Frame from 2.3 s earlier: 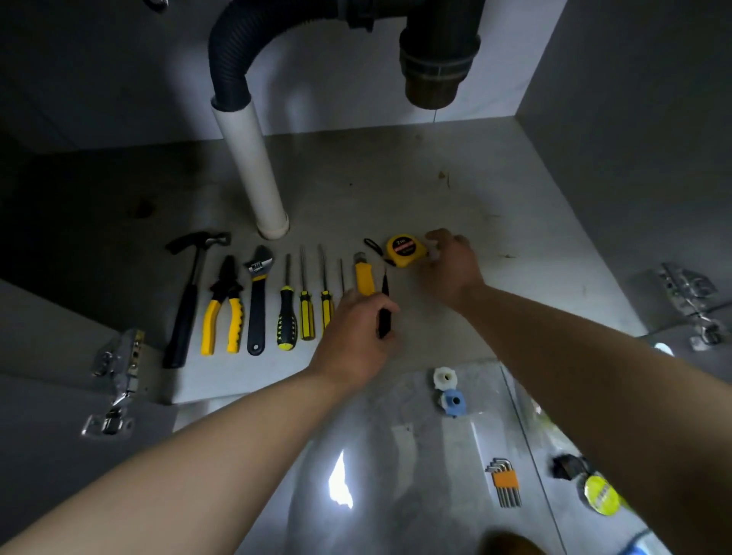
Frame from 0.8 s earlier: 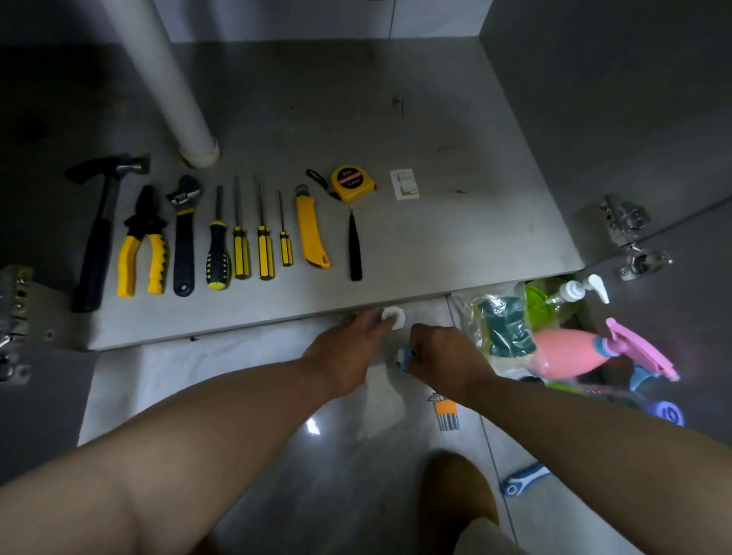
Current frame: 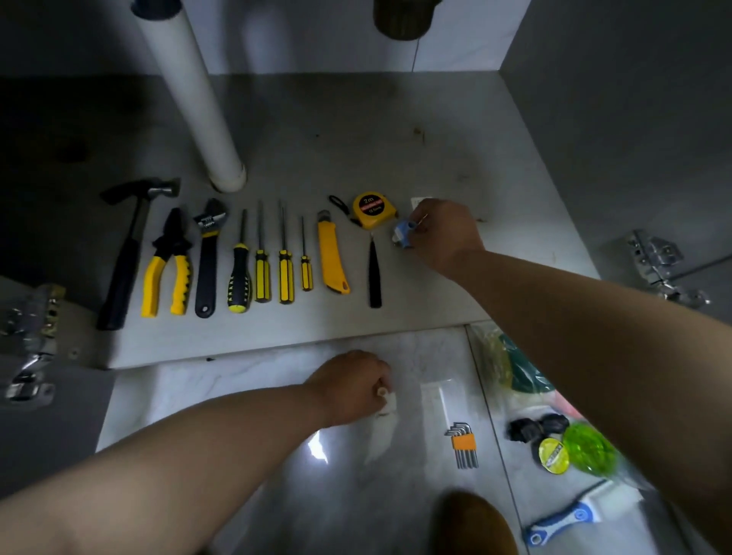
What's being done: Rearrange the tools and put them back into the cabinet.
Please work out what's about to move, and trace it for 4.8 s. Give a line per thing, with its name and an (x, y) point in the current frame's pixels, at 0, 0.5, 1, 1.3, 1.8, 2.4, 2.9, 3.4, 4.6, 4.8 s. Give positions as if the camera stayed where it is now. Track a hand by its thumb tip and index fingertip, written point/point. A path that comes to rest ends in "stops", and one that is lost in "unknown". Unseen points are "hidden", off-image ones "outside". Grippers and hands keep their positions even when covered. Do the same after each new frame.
small white round plastic piece: (385, 397) (422, 348) (428, 283) (416, 268) (402, 271) stops
hex key set in orange holder: (463, 443) (463, 443) (463, 443) (463, 443) (463, 443) (464, 445) (448, 440) (351, 229) (321, 192) (321, 192)
left hand: (382, 394)/(386, 389) (423, 357)/(423, 343) (428, 309)/(422, 272) (385, 275)/(392, 253) (361, 292)/(376, 283) (447, 460)/(471, 428) (443, 438)/(446, 425) (335, 234)/(333, 226) (511, 326)/(527, 324) (545, 401)/(526, 378)
right hand: (419, 231)/(413, 228) (460, 355)/(443, 337) (430, 294)/(431, 274) (421, 268)/(419, 260) (415, 269)/(406, 260) (486, 441)/(485, 445) (498, 446)/(493, 451) (448, 295)/(437, 301) (608, 391)/(598, 392) (593, 459)/(591, 467)

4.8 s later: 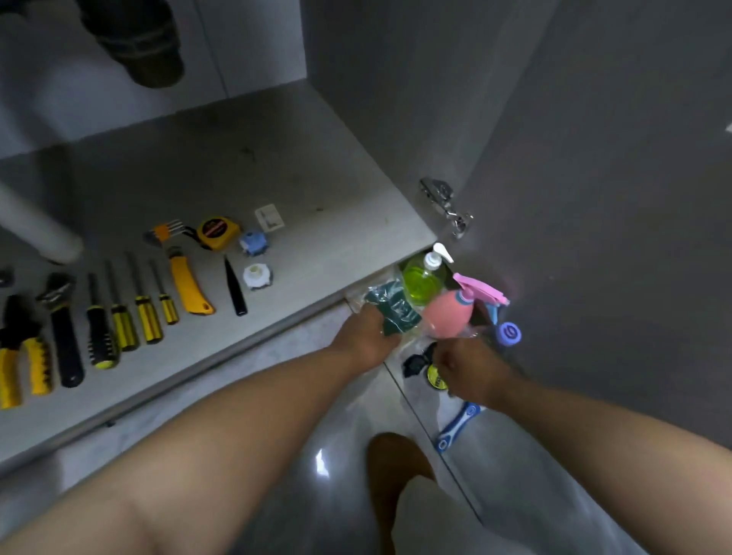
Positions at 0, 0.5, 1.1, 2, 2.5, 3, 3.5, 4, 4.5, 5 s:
green and yellow sponges in clear bags: (391, 307) (390, 305) (368, 349) (262, 164) (107, 8) (247, 96) (308, 220) (306, 226) (298, 226) (291, 221)
left hand: (399, 335)/(385, 323) (390, 303)/(381, 308) (368, 353)/(373, 359) (308, 169)/(220, 104) outside (225, 31)/(243, 67) (252, 213)/(247, 211) (300, 244)/(303, 219) (284, 246)/(282, 212) (367, 300)/(390, 291)
right hand: (444, 364)/(443, 369) (406, 311)/(409, 320) (381, 334)/(370, 354) (223, 145)/(179, 152) outside (239, 100)/(256, 102) (309, 217)/(322, 234) (312, 218)/(317, 223) (333, 206)/(335, 221) (459, 292)/(467, 283)

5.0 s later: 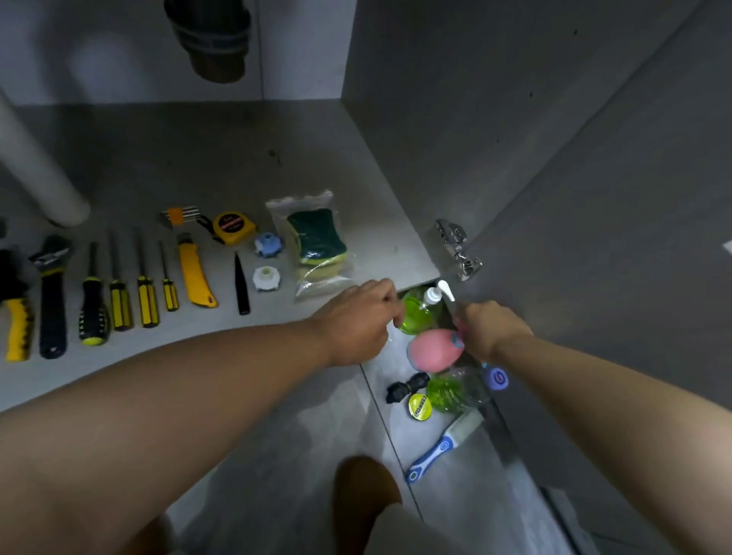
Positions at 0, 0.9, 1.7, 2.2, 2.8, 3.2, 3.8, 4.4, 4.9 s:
green and yellow sponges in clear bags: (315, 241) (315, 241) (315, 241) (315, 241) (315, 241) (335, 237) (326, 233) (289, 213) (306, 265)
pink spray bottle: (439, 349) (359, 308) (295, 215) (315, 223) (374, 232) (377, 189) (361, 176) (361, 193) (361, 193)
clear bottle with blue cap and green liquid: (462, 388) (464, 388) (396, 184) stops
left hand: (377, 323)/(399, 318) (392, 314)/(368, 286) (307, 179)/(279, 164) (335, 195)/(312, 178) (400, 227)/(363, 205) (346, 280)/(339, 225) (309, 228)/(311, 217) (215, 188)/(233, 190) (265, 234)/(262, 239)
right hand: (458, 330)/(465, 323) (484, 389)/(477, 373) (413, 153)/(407, 149) (417, 144)/(419, 120) (378, 184)/(382, 184) (379, 143)/(387, 150) (375, 133)/(384, 145) (325, 230)/(345, 235) (334, 267)/(341, 271)

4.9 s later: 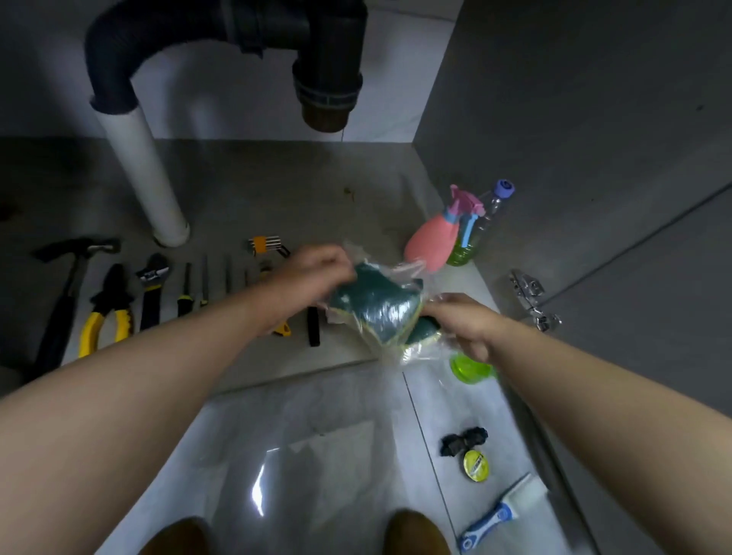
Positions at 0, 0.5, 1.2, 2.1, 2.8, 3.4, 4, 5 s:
green and yellow sponges in clear bags: (383, 307) (395, 433) (385, 450) (380, 447) stops
tape roll with yellow label: (475, 465) (475, 465) hidden (450, 418) (363, 273) stops
black bundled item: (463, 441) (463, 441) (462, 442) (445, 400) (316, 264) (373, 322) stops
blue and white cleaning brush: (503, 510) (503, 510) (503, 510) (503, 510) (503, 510) (503, 510) (503, 510) (427, 332)
left hand: (354, 276)/(353, 281) (389, 417)/(395, 374) (372, 417)/(400, 376) (452, 401)/(439, 387) (311, 274)/(308, 267) (347, 323)/(350, 320) (388, 431)/(395, 405) (359, 407)/(353, 394)
right hand: (408, 311)/(412, 315) (410, 429)/(393, 422) (459, 464)/(453, 446) (436, 437)/(437, 394) (363, 283)/(371, 259) (373, 315)/(383, 322) (456, 448)/(468, 477) (417, 356)/(428, 366)

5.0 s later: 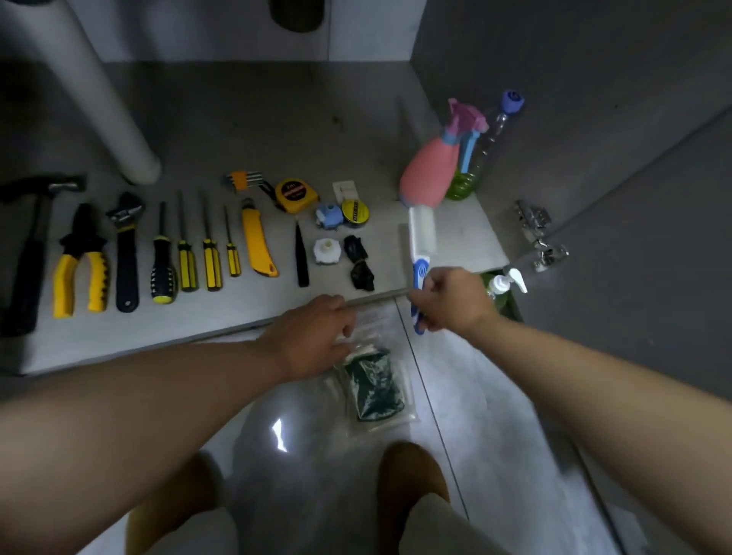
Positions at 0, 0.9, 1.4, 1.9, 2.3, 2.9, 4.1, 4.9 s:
green and yellow sponges in clear bags: (373, 381) (375, 381) (399, 379) (446, 290) (435, 250) (450, 209) (384, 212) (387, 227)
blue and white cleaning brush: (421, 266) (391, 215) stops
left hand: (352, 346)/(346, 334) (364, 371)/(341, 373) (410, 371)/(396, 367) (476, 274)/(436, 254) (465, 231)/(416, 213) (447, 189)/(368, 117) (370, 153)/(417, 185) (371, 163)/(407, 198)
right hand: (412, 294)/(424, 304) (396, 337)/(410, 348) (402, 359)/(391, 363) (468, 261)/(439, 268) (479, 233)/(445, 233) (466, 241)/(456, 225) (416, 191)/(430, 139) (429, 190)/(410, 183)

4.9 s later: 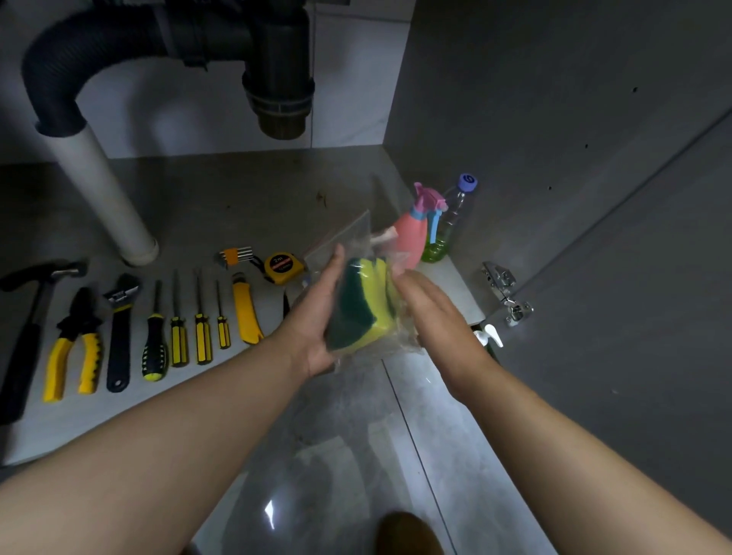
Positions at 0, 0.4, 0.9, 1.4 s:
green and yellow sponges in clear bags: (364, 298) (427, 305) (463, 275) (457, 270)
left hand: (345, 245)/(381, 270) (439, 293)/(414, 288) (463, 265)/(442, 265) (446, 254)/(432, 243)
right hand: (394, 269)/(379, 261) (433, 299)/(434, 301) (457, 288)/(452, 290) (453, 273)/(448, 281)

